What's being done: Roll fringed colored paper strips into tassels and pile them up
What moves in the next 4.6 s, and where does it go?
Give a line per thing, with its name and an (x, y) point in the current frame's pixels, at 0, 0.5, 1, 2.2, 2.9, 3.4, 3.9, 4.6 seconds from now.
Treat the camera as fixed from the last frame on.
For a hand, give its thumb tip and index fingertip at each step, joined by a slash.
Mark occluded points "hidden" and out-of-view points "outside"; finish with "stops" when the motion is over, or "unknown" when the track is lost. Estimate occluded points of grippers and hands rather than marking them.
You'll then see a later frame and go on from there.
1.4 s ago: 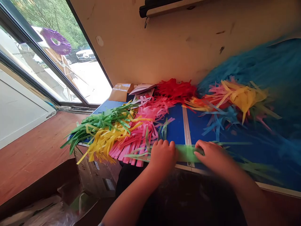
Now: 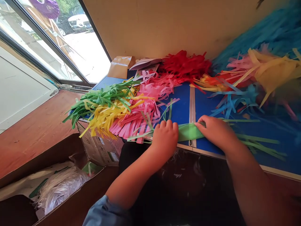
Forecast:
light green fringed paper strip: (187, 132) (192, 130) (194, 131) (205, 130) (200, 130) (203, 132) (189, 128) (195, 135)
left hand: (172, 131)/(173, 131) (178, 124)/(177, 125) (181, 123)/(178, 125) (218, 156)/(210, 129) (197, 167)/(196, 133) (192, 162)/(190, 129) (188, 162)/(196, 132) (189, 156)/(185, 132)
right hand: (196, 123)/(199, 127) (208, 125)/(208, 129) (205, 124)/(212, 130) (214, 123)/(216, 120) (212, 125)/(210, 124) (203, 149)/(219, 130) (176, 152)/(192, 128) (205, 146)/(206, 134)

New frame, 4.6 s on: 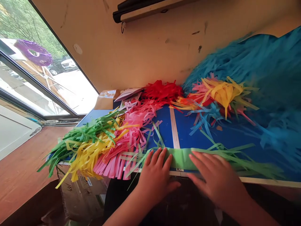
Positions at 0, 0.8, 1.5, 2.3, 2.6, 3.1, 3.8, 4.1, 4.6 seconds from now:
light green fringed paper strip: (181, 158) (188, 168) (184, 165) (181, 161) (180, 160) (181, 161) (185, 160) stops
left hand: (181, 184)/(172, 156) (177, 179)/(178, 178) (173, 173)/(173, 173) (168, 158)/(163, 158) (168, 157)/(163, 157) (169, 157)/(166, 158) (188, 180)/(179, 155) (192, 191)/(178, 156) (190, 189)/(177, 155)
right hand: (191, 170)/(189, 157) (204, 167)/(207, 154) (199, 169)/(197, 176) (194, 155)/(198, 160) (195, 154)/(198, 160) (194, 154)/(199, 160) (193, 153)/(196, 159) (193, 153)/(196, 159) (202, 149)/(201, 149)

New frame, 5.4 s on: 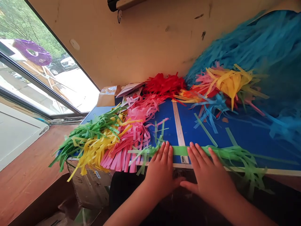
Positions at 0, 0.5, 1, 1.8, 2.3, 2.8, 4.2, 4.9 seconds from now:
light green fringed paper strip: (180, 151) (183, 153) (190, 155) (186, 160) (185, 159) (184, 159) (189, 160) (185, 161)
left hand: (184, 177)/(172, 147) (181, 171)/(169, 153) (192, 174)/(188, 154) (173, 161)/(171, 162) (169, 157)/(168, 157) (164, 157)/(169, 152) (189, 181)/(183, 157) (183, 173)/(177, 158)
right hand: (181, 180)/(188, 148) (193, 163)/(198, 145) (192, 166)/(188, 155) (201, 158)/(199, 163) (198, 154)/(201, 160) (204, 152)/(204, 153) (176, 200)/(177, 164) (194, 169)/(191, 155)

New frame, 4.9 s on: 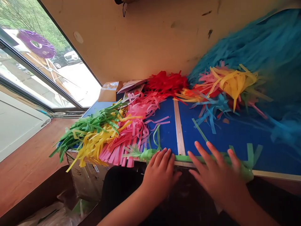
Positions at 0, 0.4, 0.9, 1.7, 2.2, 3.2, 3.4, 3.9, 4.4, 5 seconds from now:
light green fringed paper strip: (182, 159) (188, 164) (186, 165) (183, 160) (183, 160) (180, 156) (173, 158) (171, 158) (172, 159) (214, 205)
left hand: (180, 170)/(175, 155) (183, 170)/(186, 163) (180, 169)/(178, 168) (170, 160)/(169, 161) (168, 159)/(167, 161) (160, 159)/(160, 158) (160, 160)/(160, 158) (160, 160)/(159, 158) (158, 156)/(159, 153) (205, 205)/(213, 195)
right hand: (191, 166)/(189, 153) (194, 168)/(186, 166) (197, 164)/(196, 169) (199, 158)/(200, 161) (197, 155)/(199, 159) (197, 150)/(201, 149) (176, 161)/(174, 148) (177, 175)/(175, 156) (186, 163)/(184, 160) (225, 216)/(213, 206)

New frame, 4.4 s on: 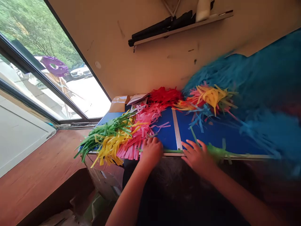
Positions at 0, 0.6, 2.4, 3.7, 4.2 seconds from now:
light green fringed paper strip: (173, 151) (197, 166) hidden (184, 152) (187, 153)
bunch of multicolored paper tassels: (207, 99) (207, 99) (207, 99) (217, 89) (210, 95)
left hand: (162, 150)/(163, 148) (192, 166)/(197, 162) (188, 155)/(185, 157) (183, 152)/(186, 153) (186, 155)/(188, 154)
right hand: (183, 153)/(182, 151) (202, 168)/(197, 167) (183, 149)/(186, 157) (197, 100)/(196, 99) (182, 102)/(184, 104)

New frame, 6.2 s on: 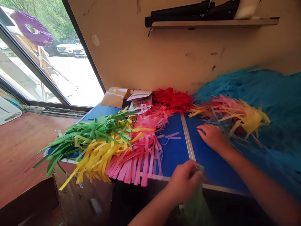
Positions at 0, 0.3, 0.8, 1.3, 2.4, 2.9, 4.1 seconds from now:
light green fringed paper strip: (197, 195) (195, 194) (191, 194) (193, 194) (199, 194) (203, 196) (199, 198)
left hand: (201, 172)/(203, 172) (198, 170)/(199, 170) (196, 168)/(197, 172) (197, 166)/(198, 172) (203, 169)/(201, 171) (203, 168)/(200, 169) (201, 171)/(201, 175)
right hand: (199, 131)/(196, 130) (200, 158)/(198, 161) (198, 164)/(193, 160) (200, 164)/(197, 165) (206, 165)/(202, 165) (206, 165)/(205, 166) (206, 169)/(203, 170)

